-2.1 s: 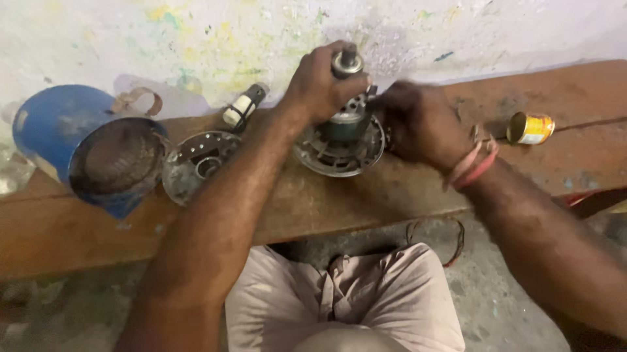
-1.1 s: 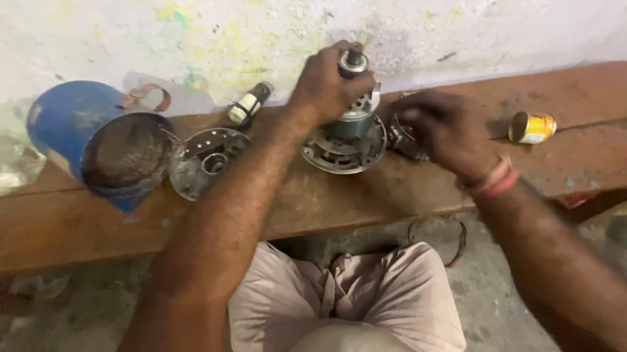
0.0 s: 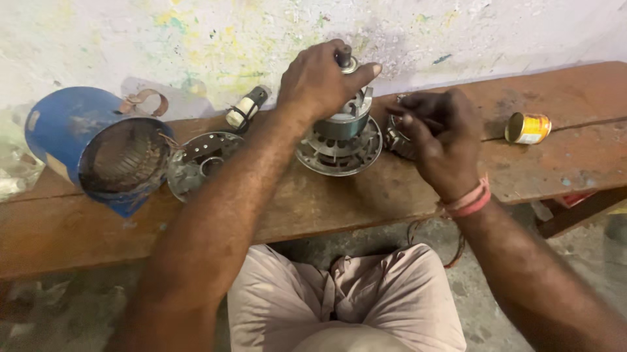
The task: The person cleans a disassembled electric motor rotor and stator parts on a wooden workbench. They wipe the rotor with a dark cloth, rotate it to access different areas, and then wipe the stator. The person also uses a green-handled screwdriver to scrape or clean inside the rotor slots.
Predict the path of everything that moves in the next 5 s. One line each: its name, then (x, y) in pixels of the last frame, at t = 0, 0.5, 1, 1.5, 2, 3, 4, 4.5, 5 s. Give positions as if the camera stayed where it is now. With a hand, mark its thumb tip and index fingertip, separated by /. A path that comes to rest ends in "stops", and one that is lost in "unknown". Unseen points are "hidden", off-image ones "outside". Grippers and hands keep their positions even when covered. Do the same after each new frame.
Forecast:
metal motor rotor with shaft and end cover: (343, 115) (343, 117) (349, 119) (348, 119) (350, 119) (352, 121) (350, 121) (350, 121) (356, 120)
small dark cleaning cloth: (395, 110) (367, 99) (371, 101) (371, 99) (376, 100) (392, 99) (373, 98) (373, 97) (383, 101)
left hand: (378, 73)/(344, 58) (379, 73)/(348, 55) (384, 70)/(353, 54) (385, 68)/(351, 52) (382, 70)/(354, 53) (391, 69)/(351, 50) (393, 67)/(351, 49) (391, 70)/(356, 57) (392, 67)/(358, 51)
right hand: (406, 114)/(424, 116) (383, 118)/(370, 98) (384, 110)/(376, 103) (384, 121)/(371, 100) (386, 114)/(374, 103) (413, 115)/(411, 93) (388, 108)/(381, 101) stops

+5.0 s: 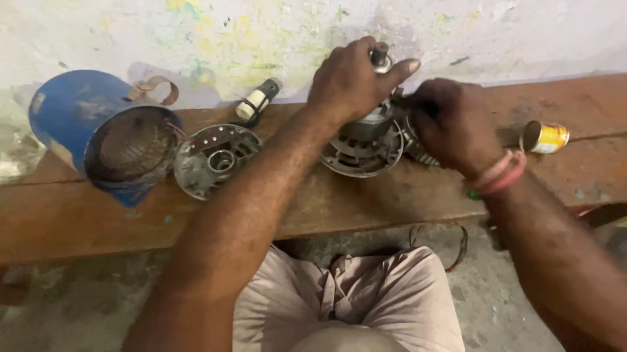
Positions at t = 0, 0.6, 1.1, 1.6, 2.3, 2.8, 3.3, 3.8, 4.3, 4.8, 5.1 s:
small dark cleaning cloth: (399, 102) (426, 119) (416, 114) (398, 115) (391, 104) (392, 106) (398, 114) (390, 109) (420, 127) (395, 112) (395, 112)
right hand: (400, 109)/(392, 101) (425, 130)/(418, 118) (421, 123)/(427, 109) (396, 116)/(396, 114) (398, 110)/(396, 107) (390, 111)/(394, 109) (393, 115)/(392, 113) (403, 110)/(400, 109) (424, 137)/(422, 125) (404, 119)/(400, 111) (405, 120)/(398, 109)

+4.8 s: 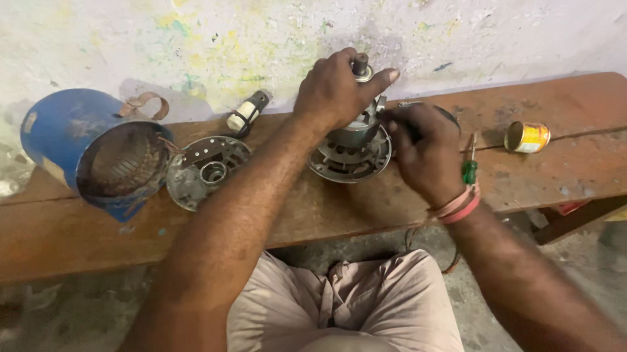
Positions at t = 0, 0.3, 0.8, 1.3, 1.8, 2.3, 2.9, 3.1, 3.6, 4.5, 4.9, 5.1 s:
metal motor rotor with shaft and end cover: (354, 127) (351, 129) (359, 120) (358, 123) (350, 125) (343, 129) (344, 131) (343, 133) (344, 131) (343, 131) (346, 132) (341, 129)
small dark cleaning cloth: (383, 116) (382, 116) (386, 103) (401, 152) (375, 111) (372, 112) (368, 119) (366, 114) (368, 111) (369, 112) (370, 125) (367, 119)
left hand: (397, 77)/(358, 65) (393, 74)/(357, 64) (397, 69)/(362, 58) (403, 72)/(360, 65) (379, 74)/(341, 59) (379, 89)/(353, 85) (373, 89)/(354, 88) (381, 87)/(355, 66) (380, 88)/(357, 75) (375, 90)/(355, 77) (372, 89)/(352, 80) (373, 88)/(354, 83)
right hand: (392, 123)/(387, 115) (392, 123)/(385, 113) (387, 110)/(376, 100) (405, 164)/(399, 158) (384, 119)/(377, 109) (385, 132)/(366, 120) (376, 128)/(366, 113) (373, 129)/(363, 113) (377, 129)/(368, 114) (379, 128)/(371, 112) (376, 129)/(362, 118) (377, 127)/(368, 111)

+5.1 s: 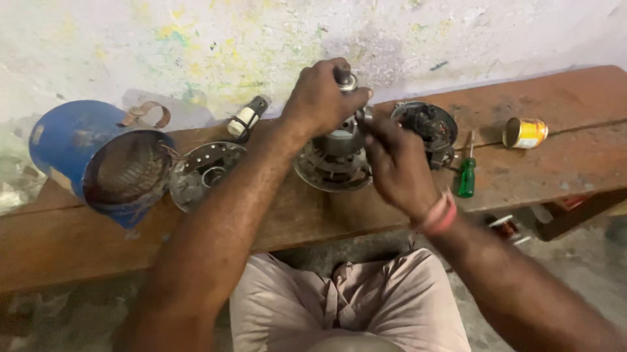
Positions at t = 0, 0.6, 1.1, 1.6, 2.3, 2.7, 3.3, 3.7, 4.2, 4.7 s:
small dark cleaning cloth: (362, 126) (367, 127) (361, 116) (370, 111) (395, 203) (390, 142) (362, 118) (366, 133) (367, 125) (366, 118)
left hand: (369, 96)/(351, 91) (371, 94)/(353, 93) (370, 98)/(352, 96) (373, 93)/(357, 90) (375, 102)/(376, 97) (378, 94)/(351, 96) (376, 100)/(362, 97) stops
right hand: (373, 133)/(364, 118) (376, 134)/(367, 117) (371, 128)/(361, 114) (369, 124)/(356, 112) (411, 219)/(395, 201) (400, 158)/(392, 142) (372, 131)/(359, 122) (372, 133)/(361, 123) (375, 138)/(363, 126) (377, 136)/(365, 123)

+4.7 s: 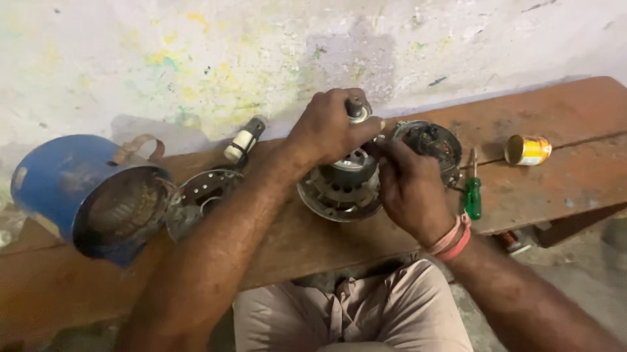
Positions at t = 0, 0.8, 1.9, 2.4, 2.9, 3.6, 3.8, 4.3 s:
small dark cleaning cloth: (372, 148) (374, 149) (376, 163) (373, 157) (374, 146) (412, 215) (412, 209) (402, 154)
left hand: (384, 127)/(363, 124) (384, 129)/(361, 125) (384, 125)/(363, 124) (381, 127)/(364, 122) (384, 126)/(365, 123) (384, 108)/(355, 105) (385, 113)/(353, 113) (381, 122)/(368, 114)
right hand: (385, 166)/(371, 153) (385, 163)/(371, 154) (385, 164)/(371, 154) (384, 163)/(373, 151) (388, 157)/(373, 147) (429, 229)/(412, 212) (426, 223)/(410, 204) (413, 166)/(401, 153)

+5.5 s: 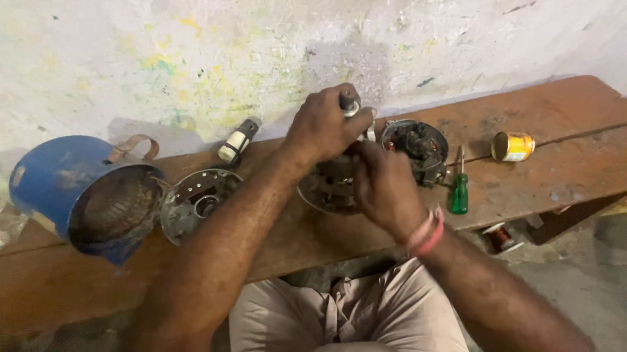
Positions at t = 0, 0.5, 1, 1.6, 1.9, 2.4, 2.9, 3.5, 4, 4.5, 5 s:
small dark cleaning cloth: (353, 150) (400, 143) (360, 153) (373, 149) (398, 132) (381, 155) (371, 137) (407, 136) (382, 141) (362, 176) (396, 152)
left hand: (370, 116)/(353, 111) (378, 109)/(360, 113) (375, 107)/(356, 118) (372, 107)/(353, 115) (372, 109)/(355, 114) (371, 110)/(354, 117) (371, 111)/(353, 115) (373, 109)/(356, 115) (372, 110)/(356, 114) (373, 109)/(353, 117) (372, 113)/(336, 102)
right hand: (357, 160)/(346, 151) (410, 152)/(399, 138) (373, 163)/(358, 147) (382, 164)/(375, 159) (400, 148)/(388, 142) (394, 158)/(380, 153) (385, 151)/(369, 136) (413, 143)/(398, 139) (380, 154)/(376, 149) (363, 185)/(361, 165) (397, 168)/(392, 149)

